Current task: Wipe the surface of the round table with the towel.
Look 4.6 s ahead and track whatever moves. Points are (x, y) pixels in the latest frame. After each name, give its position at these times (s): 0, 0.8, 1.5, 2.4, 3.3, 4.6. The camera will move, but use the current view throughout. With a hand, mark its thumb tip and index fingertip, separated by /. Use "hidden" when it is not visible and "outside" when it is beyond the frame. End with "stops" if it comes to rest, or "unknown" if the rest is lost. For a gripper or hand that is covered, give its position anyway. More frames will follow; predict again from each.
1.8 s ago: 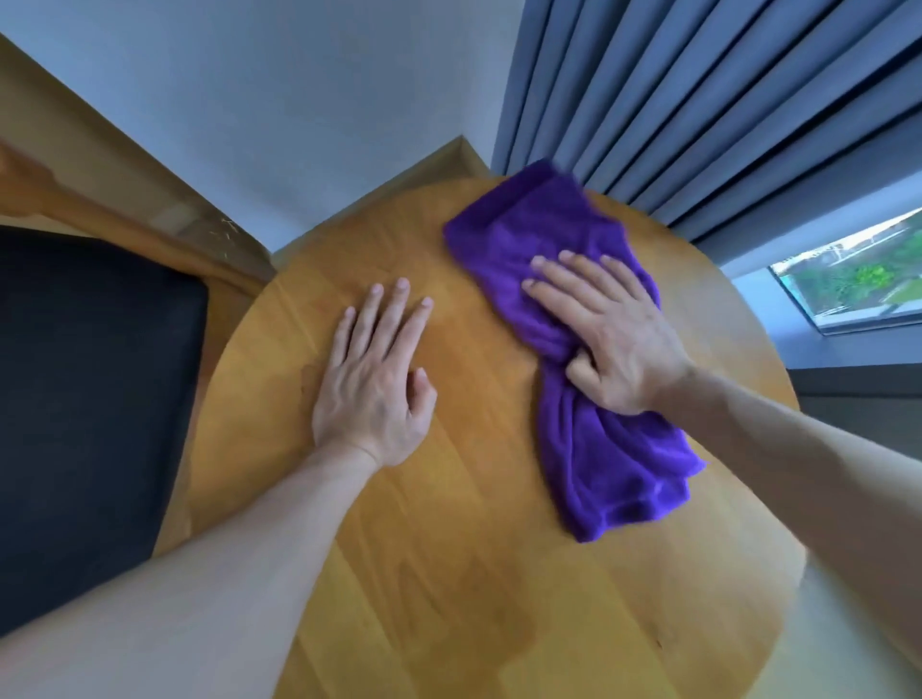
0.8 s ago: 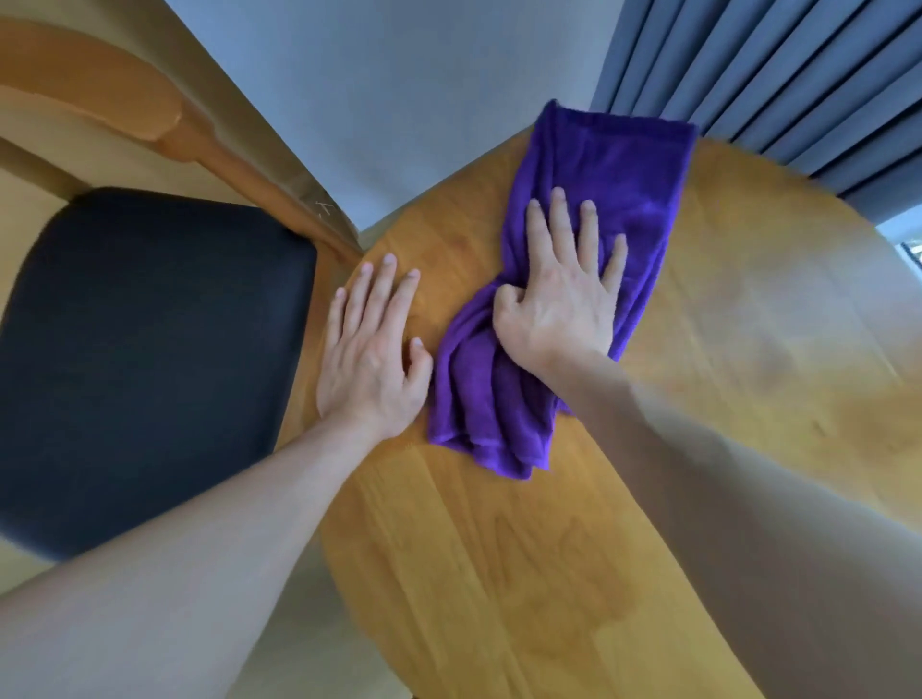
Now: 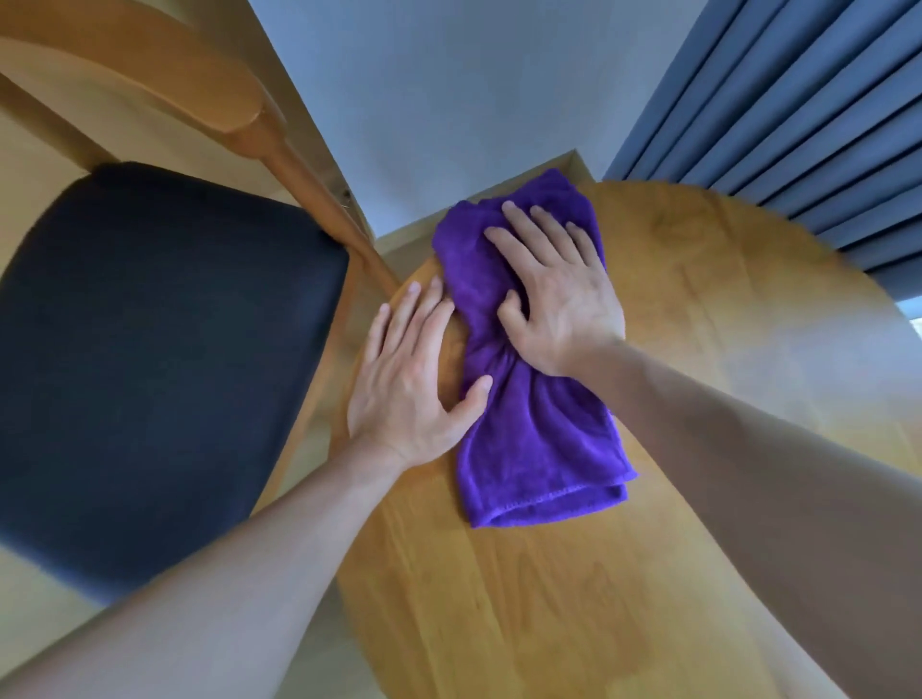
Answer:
purple towel: (529, 360) (486, 377) (518, 298) (685, 254) (803, 443) (693, 619)
left hand: (481, 369)/(444, 294) (424, 404)/(428, 337) (497, 315)/(489, 242) (700, 264)/(676, 193) (781, 463)/(834, 397) (687, 630)/(743, 574)
right hand: (507, 293)/(496, 232) (510, 360)/(518, 289) (545, 287)/(569, 230) (733, 249)/(762, 192) (863, 477)/(896, 410) (737, 682)/(818, 643)

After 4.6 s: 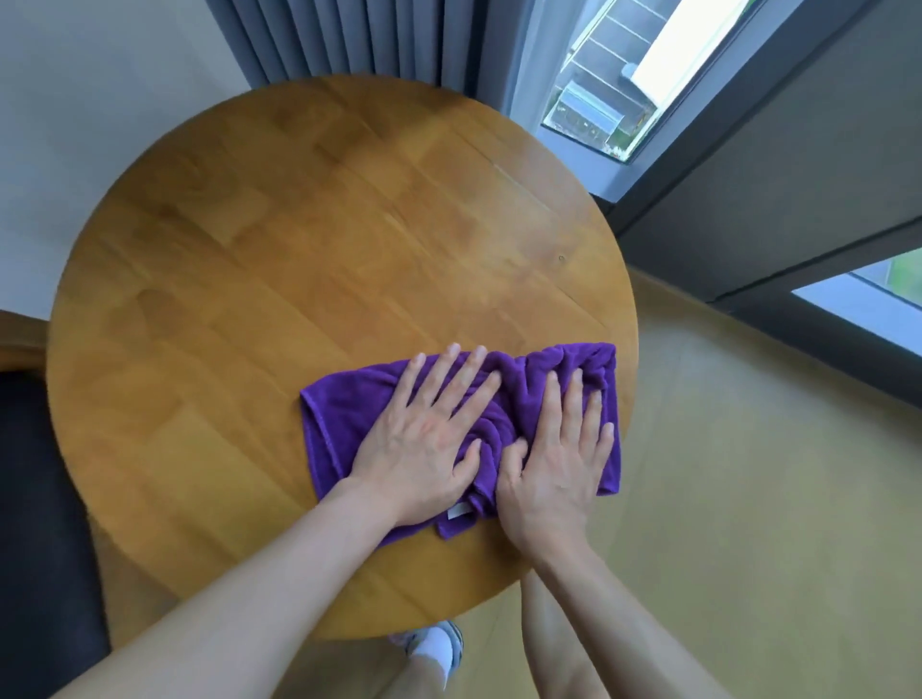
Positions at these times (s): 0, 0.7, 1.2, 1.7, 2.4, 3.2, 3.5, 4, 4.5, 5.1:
purple towel: (475, 429) (504, 378) (526, 384) (444, 531) (358, 527) (149, 393) (137, 259) (285, 138) (471, 182) (515, 398)
left hand: (474, 440)/(488, 372) (505, 386)/(488, 319) (529, 404)/(515, 333) (440, 587)/(425, 489) (349, 593)/(282, 523) (140, 448)/(74, 384) (129, 309)/(64, 247) (284, 148)/(256, 84) (491, 203)/(487, 136) (536, 455)/(527, 372)
right hand: (523, 445)/(556, 377) (548, 356)/(546, 284) (573, 371)/(574, 303) (471, 567)/(476, 461) (408, 568)/(378, 476) (186, 412)/(134, 349) (155, 283)/(123, 219) (325, 136)/(334, 72) (536, 202)/(559, 147) (570, 461)/(585, 384)

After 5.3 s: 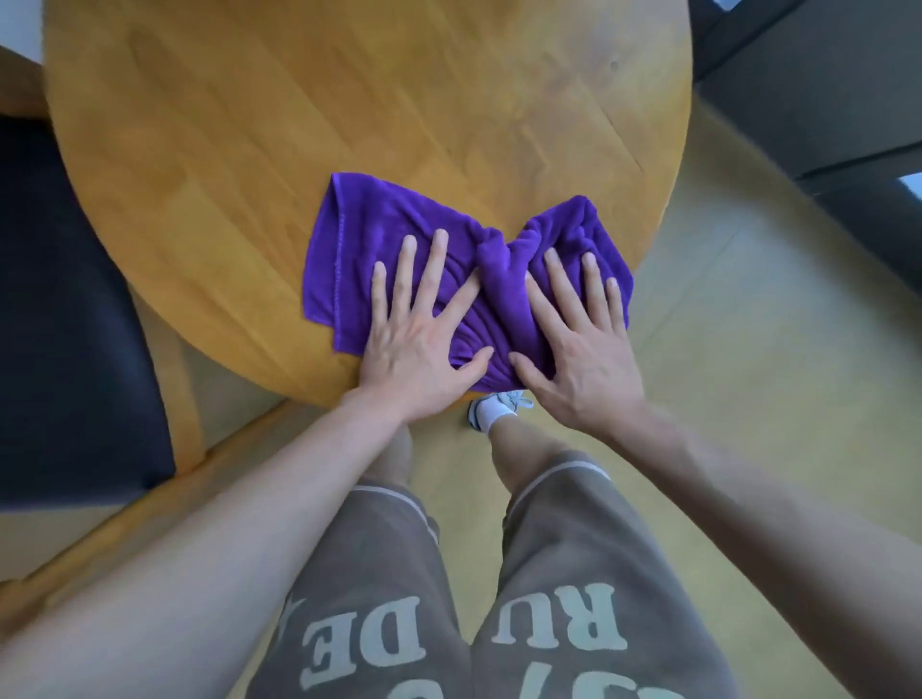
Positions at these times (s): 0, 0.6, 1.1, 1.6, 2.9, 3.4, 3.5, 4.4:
purple towel: (473, 285) (279, 298) (154, 80) outside (433, 300) (284, 286) (250, 253) outside
left hand: (485, 349)/(477, 264) (296, 364)/(243, 285) (153, 141)/(94, 50) outside (448, 368)/(447, 297) (298, 355)/(268, 289) (269, 317)/(227, 254) outside
right hand: (516, 351)/(531, 271) (319, 354)/(293, 274) (168, 135)/(135, 31) outside (480, 362)/(491, 283) (328, 340)/(290, 254) (290, 298)/(240, 214) outside

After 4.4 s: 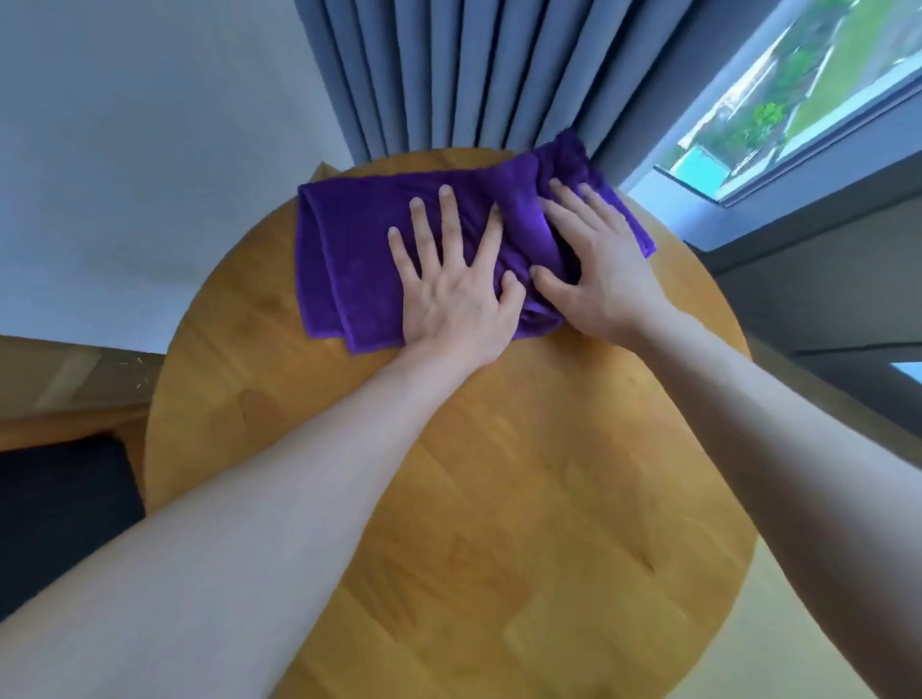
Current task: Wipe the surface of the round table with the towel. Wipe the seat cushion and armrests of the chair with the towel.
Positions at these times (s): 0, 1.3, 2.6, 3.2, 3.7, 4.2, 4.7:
purple towel: (473, 248) (402, 460) outside outside outside outside (33, 581)
left hand: (509, 272)/(490, 209) (356, 475)/(293, 416) outside outside outside outside outside
right hand: (537, 270)/(541, 200) (447, 450)/(467, 354) outside outside outside/(10, 527) outside (38, 541)/(17, 468)

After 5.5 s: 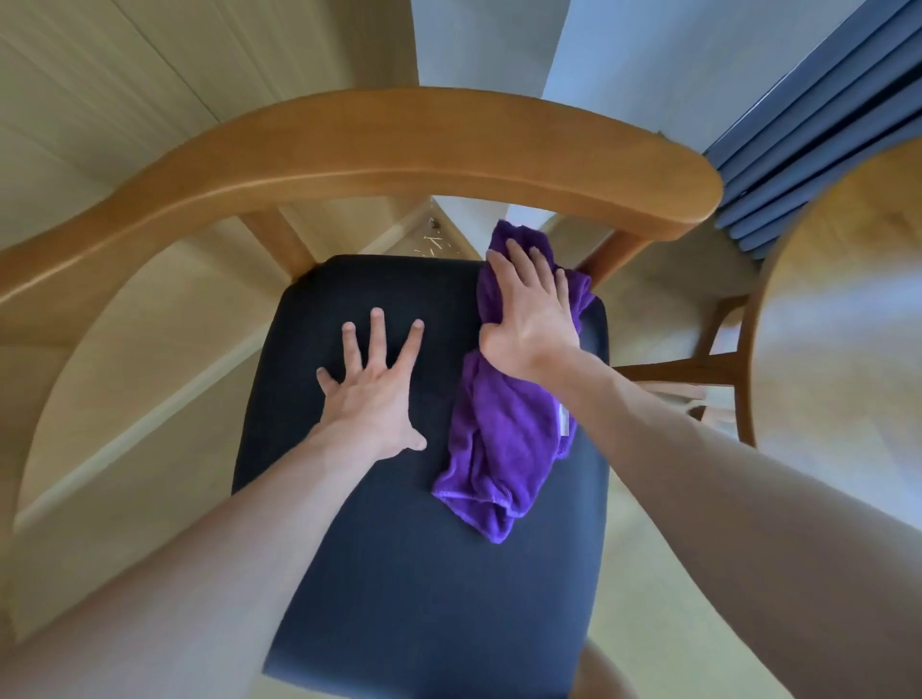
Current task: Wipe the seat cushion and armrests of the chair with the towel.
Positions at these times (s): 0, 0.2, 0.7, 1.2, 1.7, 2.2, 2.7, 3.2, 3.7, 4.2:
purple towel: (514, 386) (515, 392) (535, 427) (522, 492) (515, 396) (542, 431) (533, 493) (491, 404) (528, 368) (521, 460)
left hand: (423, 441)/(411, 317) (422, 440)/(415, 317) (422, 440)/(412, 317) (421, 439)/(412, 317) (426, 443)/(417, 317) (426, 441)/(420, 319) (424, 441)/(418, 319) (427, 440)/(417, 323) (420, 442)/(413, 320) (404, 431)/(410, 315)
right hand: (492, 332)/(494, 255) (509, 345)/(507, 270) (565, 370)/(551, 310) (501, 509)/(471, 435) (459, 354)/(469, 300) (538, 364)/(531, 316) (487, 470)/(477, 440) (423, 373)/(436, 339) (494, 322)/(492, 260) (464, 509)/(443, 461)

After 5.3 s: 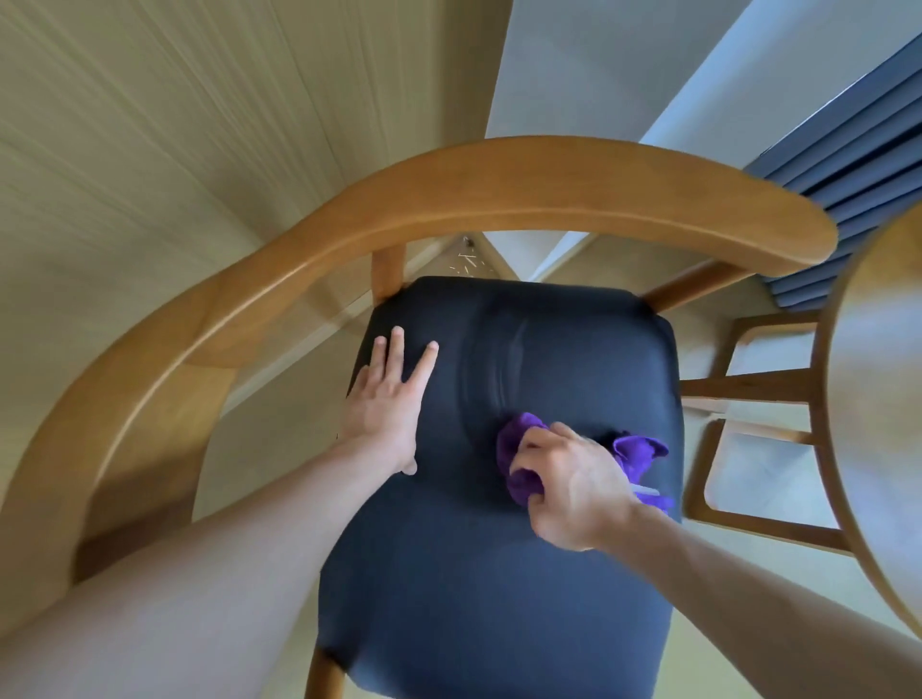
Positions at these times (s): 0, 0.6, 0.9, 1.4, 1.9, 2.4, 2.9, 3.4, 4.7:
purple towel: (576, 464) (551, 511) (541, 421) (563, 467) (509, 372) (476, 347) (514, 341) (540, 398) (529, 443)
left hand: (419, 465)/(430, 330) (418, 467)/(426, 331) (419, 469)/(428, 332) (416, 465)/(425, 331) (419, 470)/(427, 331) (419, 469)/(426, 331) (419, 469)/(428, 330) (416, 470)/(427, 331) (423, 503)/(402, 400)
right hand: (537, 493)/(512, 478) (513, 526)/(494, 499) (517, 377)/(549, 323) (562, 422)/(548, 379) (491, 349)/(467, 289) (423, 313)/(405, 293) (477, 264)/(472, 265) (515, 360)/(495, 333) (489, 410)/(448, 403)

